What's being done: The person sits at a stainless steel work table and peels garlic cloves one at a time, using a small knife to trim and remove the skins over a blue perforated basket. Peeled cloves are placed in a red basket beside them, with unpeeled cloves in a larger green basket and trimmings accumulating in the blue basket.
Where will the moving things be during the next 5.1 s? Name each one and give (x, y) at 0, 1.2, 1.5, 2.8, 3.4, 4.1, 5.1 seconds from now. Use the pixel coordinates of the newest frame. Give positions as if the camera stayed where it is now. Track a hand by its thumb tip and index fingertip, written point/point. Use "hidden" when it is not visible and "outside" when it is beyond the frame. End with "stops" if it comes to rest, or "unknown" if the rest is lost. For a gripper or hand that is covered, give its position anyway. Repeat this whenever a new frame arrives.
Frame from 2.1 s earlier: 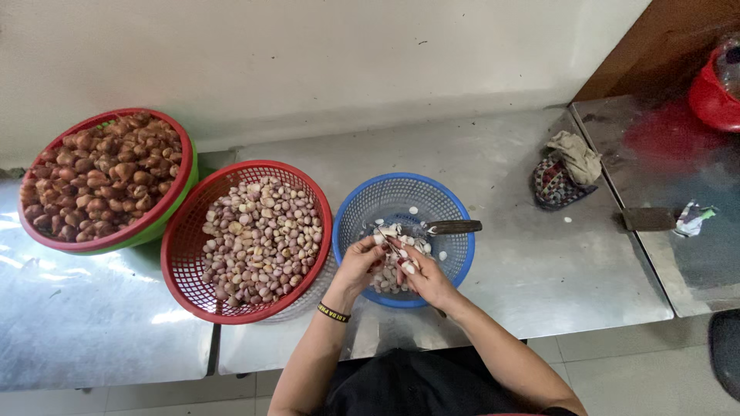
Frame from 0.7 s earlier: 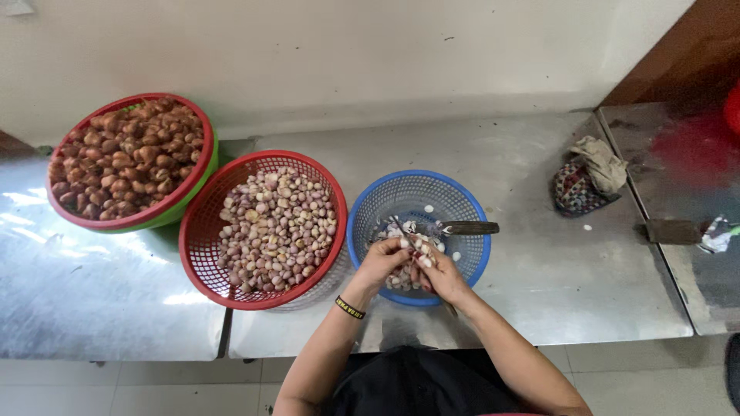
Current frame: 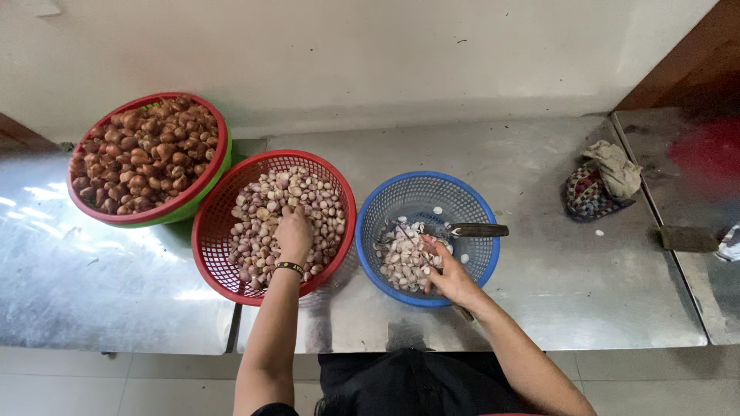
small dark-bladed knife: (444, 275) (424, 264) (421, 260) (424, 262) (424, 263) (423, 261) (431, 271)
small pale peeled clove: hidden (395, 227) (394, 233) (402, 240) (403, 240) (404, 243) (407, 247)
left hand: (307, 212)/(303, 204) (402, 231)/(407, 229) (402, 241)/(407, 237) (414, 243)/(418, 243) (414, 242)/(418, 243) (416, 244)/(419, 247) (422, 248)/(421, 254)
right hand: (422, 267)/(424, 232) (416, 264)/(412, 237) (419, 263)/(413, 235) (422, 266)/(416, 237) (422, 264)/(416, 236) (418, 261)/(411, 238) (430, 266)/(426, 285)

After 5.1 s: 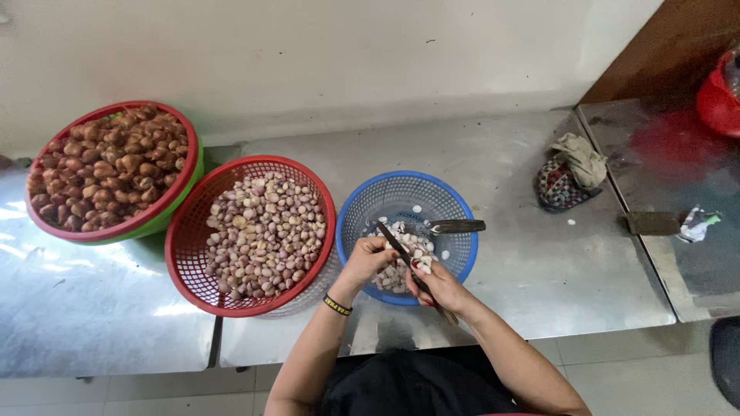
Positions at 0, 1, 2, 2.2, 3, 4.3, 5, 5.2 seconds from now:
left hand: (404, 247)/(403, 252) (297, 214)/(284, 202) (394, 251)/(397, 250) (399, 254)/(400, 256) (394, 247)/(398, 241) (393, 248)/(397, 247) (400, 253)/(401, 251) (396, 245)/(399, 243)
right hand: (413, 264)/(410, 283) (415, 246)/(412, 272) (405, 267)/(398, 239) stops

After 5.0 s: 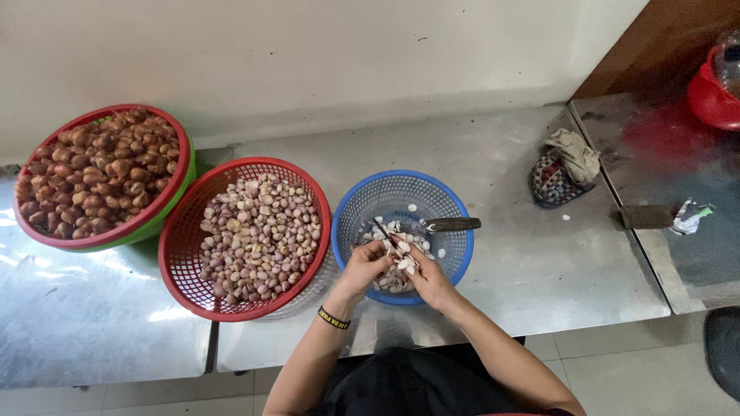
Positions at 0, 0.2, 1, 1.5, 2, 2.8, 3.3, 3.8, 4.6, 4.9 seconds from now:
small dark-bladed knife: (406, 260) (406, 261) (407, 263) (408, 264) (410, 269) (414, 272) (415, 275) (412, 274) (419, 281) (421, 279)
small pale peeled clove: (387, 246) (383, 242) (384, 245) (387, 247) (380, 238) (382, 239) (388, 254) (396, 262) stops
left hand: (396, 253)/(398, 251) (393, 245)/(395, 243) (392, 247)/(396, 245) (399, 251)/(401, 251) (393, 241)/(399, 234) (395, 242)/(398, 243) (394, 256)/(398, 260) (402, 259)/(407, 261) (402, 265)/(407, 268) (409, 265)/(418, 261)
right hand: (402, 265)/(395, 237) (403, 267)/(394, 238) (402, 265)/(393, 238) (403, 267)/(395, 240) (405, 268)/(396, 246) (414, 267)/(403, 266) (415, 270)/(404, 275) (409, 270)/(395, 251) (419, 271)/(403, 261) (420, 269)/(402, 261)

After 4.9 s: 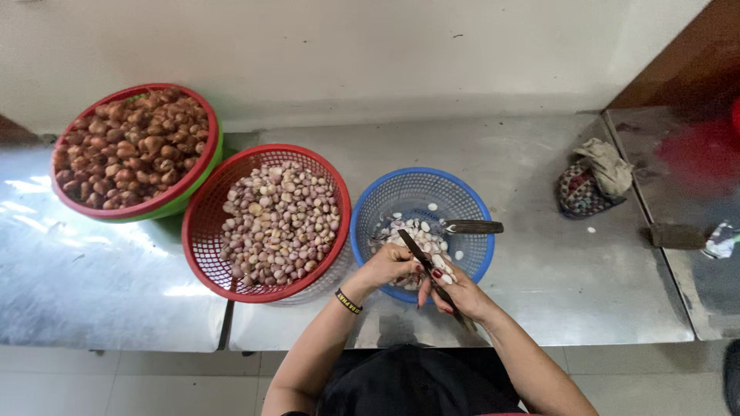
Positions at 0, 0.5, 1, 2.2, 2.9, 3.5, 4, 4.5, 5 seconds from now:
small dark-bladed knife: (435, 278) (435, 267) (433, 264) (430, 261) (413, 260) (414, 263) (414, 255) (416, 264) (414, 262)
small pale peeled clove: (413, 260) (405, 242) (410, 241) hidden hidden hidden hidden hidden hidden
left hand: (424, 264)/(432, 261) (424, 247)/(422, 243) (420, 243)/(420, 248) (324, 224)/(321, 210) (396, 241)/(403, 232) (400, 240)/(405, 236) (403, 244)/(410, 241) (401, 235)/(407, 233) (398, 246)/(406, 237)
right hand: (434, 269)/(417, 259) (430, 254)/(418, 254) (426, 258)/(420, 232) (426, 247)/(411, 270) (409, 266)/(408, 236) (413, 272)/(407, 241) (412, 263)/(406, 233) (414, 272)/(409, 241) (411, 270)/(408, 239)

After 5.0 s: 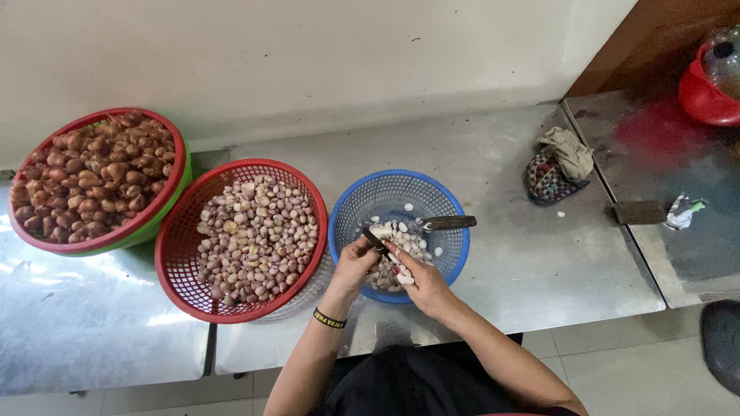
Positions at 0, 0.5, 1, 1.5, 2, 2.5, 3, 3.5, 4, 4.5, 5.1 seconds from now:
small dark-bladed knife: (397, 263) (395, 261) (396, 262) (393, 256) (397, 257) (394, 254) (403, 261) (418, 267) (411, 258) (398, 258) (398, 260)
small pale peeled clove: hidden hidden hidden hidden hidden hidden hidden hidden (296, 212) (371, 231) (373, 236)
left hand: (380, 249)/(387, 239) (380, 242)/(386, 236) (380, 240)/(386, 235) (383, 248)/(390, 244) (379, 238)/(386, 232) (384, 243)/(390, 240) (382, 243)/(386, 237) (301, 220)/(287, 213) (313, 216)/(301, 215) (379, 236)/(386, 228) (378, 236)/(386, 236)
right hand: (395, 272)/(389, 241) (398, 268)/(389, 238) (396, 269)/(388, 238) (393, 262)/(383, 234) (399, 269)/(388, 239) (397, 262)/(386, 232) (391, 256)/(381, 237) (400, 258)/(391, 240) (403, 249)/(395, 231) (397, 263)/(390, 236) (397, 265)/(392, 238)

